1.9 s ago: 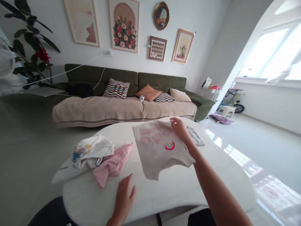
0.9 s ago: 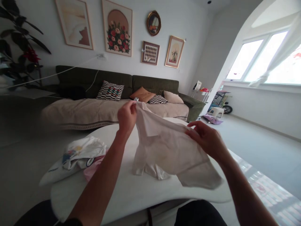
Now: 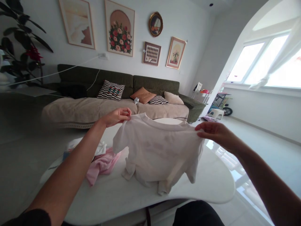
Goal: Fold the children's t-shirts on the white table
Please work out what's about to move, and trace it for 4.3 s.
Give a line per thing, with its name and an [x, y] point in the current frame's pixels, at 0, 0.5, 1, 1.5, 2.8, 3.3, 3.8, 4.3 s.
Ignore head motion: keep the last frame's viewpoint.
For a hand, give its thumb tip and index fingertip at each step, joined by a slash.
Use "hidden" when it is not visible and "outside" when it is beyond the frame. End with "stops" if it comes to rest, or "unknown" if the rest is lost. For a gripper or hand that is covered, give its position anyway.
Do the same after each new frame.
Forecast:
white t-shirt with pink print and rainbow: [161, 151] [163, 153] [163, 157] [165, 154] [171, 145] [161, 134] [158, 143] [163, 120]
left hand: [131, 120]/[131, 117] [135, 124]/[137, 123] [133, 126]/[135, 127] [133, 127]/[136, 128] [140, 128]/[140, 129] [130, 101]/[132, 101] [133, 115]/[131, 116] [125, 79]/[124, 80]
right hand: [198, 134]/[196, 132] [203, 131]/[199, 130] [199, 140]/[196, 141] [203, 128]/[201, 128] [211, 108]/[206, 106] [209, 111]/[207, 110] [205, 115]/[205, 116] [225, 93]/[219, 94]

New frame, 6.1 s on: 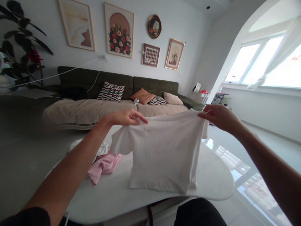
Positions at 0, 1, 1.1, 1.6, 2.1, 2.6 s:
white t-shirt with pink print and rainbow: [165, 152] [209, 133] [204, 137] [157, 157] [155, 163] [151, 159]
left hand: [140, 124]/[145, 121] [170, 114]/[188, 98] [167, 114]/[182, 99] [123, 134]/[127, 128] [167, 207]/[167, 196] [141, 182]/[142, 186]

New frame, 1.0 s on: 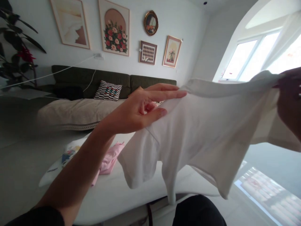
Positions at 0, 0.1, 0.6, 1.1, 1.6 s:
white t-shirt with pink print and rainbow: [205, 132] [201, 135] [156, 155] [154, 161] [150, 158]
left hand: [165, 113]/[184, 96] [163, 113]/[178, 97] [121, 133]/[125, 127] [166, 205]/[166, 194] [139, 181]/[140, 185]

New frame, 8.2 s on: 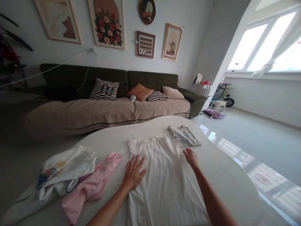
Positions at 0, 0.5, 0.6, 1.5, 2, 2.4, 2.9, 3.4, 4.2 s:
white t-shirt with pink print and rainbow: [162, 182] [162, 177] [162, 177] [149, 179] [156, 192] [152, 193] [153, 193] [153, 189] [152, 216]
right hand: [184, 151]/[184, 151] [179, 142]/[180, 143] [181, 143]/[180, 145] [150, 152]/[149, 150] [189, 196]/[188, 193] outside/[169, 224] outside/[175, 218] outside/[170, 218] outside/[188, 224]

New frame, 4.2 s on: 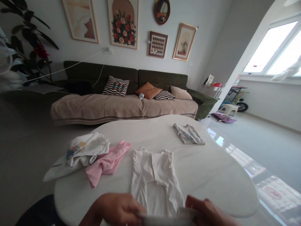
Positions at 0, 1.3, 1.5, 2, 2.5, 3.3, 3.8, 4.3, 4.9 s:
white t-shirt with pink print and rainbow: [155, 185] [157, 148] [160, 147] [158, 160] [160, 160] [159, 164] [162, 168] stops
left hand: [137, 209]/[141, 206] [141, 140]/[141, 137] [142, 161]/[145, 157] [142, 164]/[147, 160] [165, 180]/[168, 182] [158, 161]/[158, 152] [159, 162]/[158, 152] [159, 162]/[157, 152] [157, 168]/[155, 157]
right hand: [194, 201]/[184, 196] [177, 140]/[177, 137] [185, 156]/[182, 148] [145, 187]/[141, 177] [164, 165]/[166, 160] [165, 160]/[166, 152] [185, 141]/[183, 143] [181, 144]/[182, 140] [180, 154]/[179, 151]

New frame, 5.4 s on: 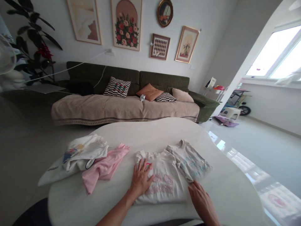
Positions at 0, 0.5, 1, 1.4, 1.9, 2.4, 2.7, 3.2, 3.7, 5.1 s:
white t-shirt with pink print and rainbow: [160, 177] [160, 177] [150, 183] [152, 183] [201, 164] [199, 169] [196, 171] stops
folded grey t-shirt with blue print: [189, 161] [194, 170] [196, 168] [196, 168] hidden hidden hidden hidden hidden hidden
pink t-shirt: [105, 166] [105, 166] [105, 166] [105, 166] [105, 166] [105, 166] [107, 164] [131, 207] [123, 211] [144, 182]
left hand: [153, 177]/[153, 164] [147, 185]/[147, 170] [131, 181]/[129, 171] [140, 178]/[139, 167] [186, 162]/[178, 148] [169, 179]/[167, 167] [109, 172]/[113, 162] [123, 212]/[127, 189] [126, 205]/[129, 173] [120, 206]/[120, 202]
right hand: [189, 188]/[188, 184] [182, 172]/[184, 164] [173, 185]/[172, 182] [168, 175]/[167, 174] [211, 157]/[212, 153] [182, 170]/[184, 160] [181, 172]/[183, 163] [144, 192]/[140, 185] [133, 190]/[130, 189] [170, 215]/[168, 203]

